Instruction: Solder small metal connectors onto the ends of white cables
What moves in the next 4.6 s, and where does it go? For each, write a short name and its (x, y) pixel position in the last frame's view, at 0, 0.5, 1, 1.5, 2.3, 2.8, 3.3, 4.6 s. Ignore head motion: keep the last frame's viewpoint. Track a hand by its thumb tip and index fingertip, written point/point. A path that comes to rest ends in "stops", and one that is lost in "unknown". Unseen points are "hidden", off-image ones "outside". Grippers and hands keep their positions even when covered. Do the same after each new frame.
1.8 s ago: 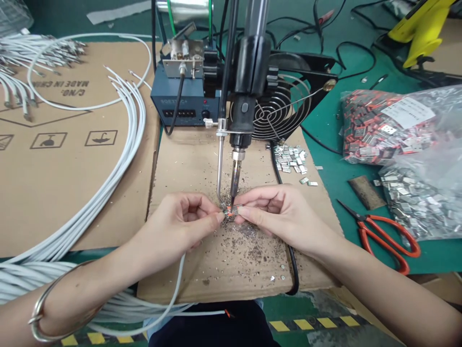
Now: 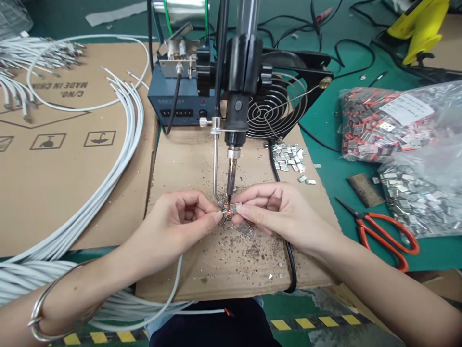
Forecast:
white cable: (177, 277) (177, 278) (176, 279) (176, 279) (177, 278) (177, 277) (178, 276) (187, 274)

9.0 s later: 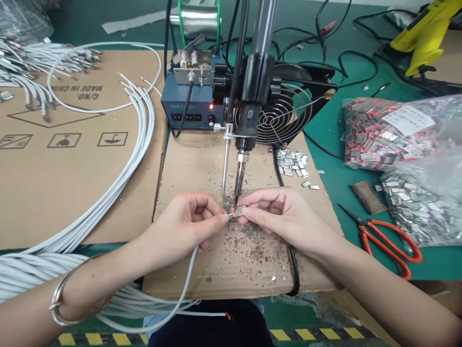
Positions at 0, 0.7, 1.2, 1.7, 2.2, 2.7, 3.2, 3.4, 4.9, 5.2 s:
white cable: (189, 273) (186, 275) (183, 275) (183, 273) (184, 272) (184, 271) (185, 270) (184, 271) (193, 312) (195, 338)
small metal USB connector: (240, 211) (241, 213) (242, 214) (242, 213) (241, 214) (241, 213) (242, 213) (242, 213) (249, 239) (235, 257)
left hand: (234, 220)/(226, 227) (231, 220)/(225, 229) (232, 220)/(229, 228) (229, 221)/(230, 228) (230, 221)/(231, 227) (230, 221)/(230, 227) (230, 220)/(231, 226) (229, 220)/(232, 227) (241, 265)/(236, 274) unknown
right hand: (238, 216)/(238, 210) (238, 216)/(237, 213) (240, 218)/(237, 214) (240, 219)/(237, 213) (237, 221)/(237, 212) (238, 217)/(236, 214) (239, 217)/(237, 213) (239, 217)/(236, 213) (287, 236)/(274, 224) (382, 253)/(391, 257)

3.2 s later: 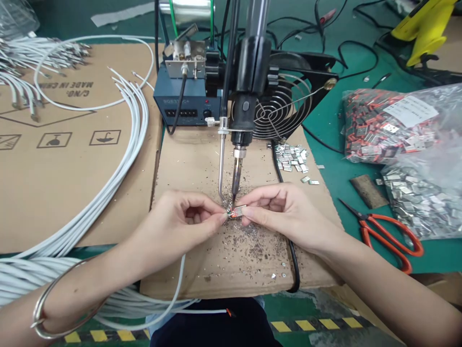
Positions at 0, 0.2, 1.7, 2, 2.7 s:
white cable: (181, 272) (181, 273) (190, 316) (192, 343) outside
small metal USB connector: (240, 211) (239, 212) (247, 239) (233, 257) (206, 292)
left hand: (228, 219)/(229, 225) (227, 219)/(229, 225) (239, 266)/(234, 275) unknown
right hand: (237, 216)/(234, 211) (237, 215)/(234, 212) (286, 235)/(273, 222) (382, 248)/(392, 251) unknown

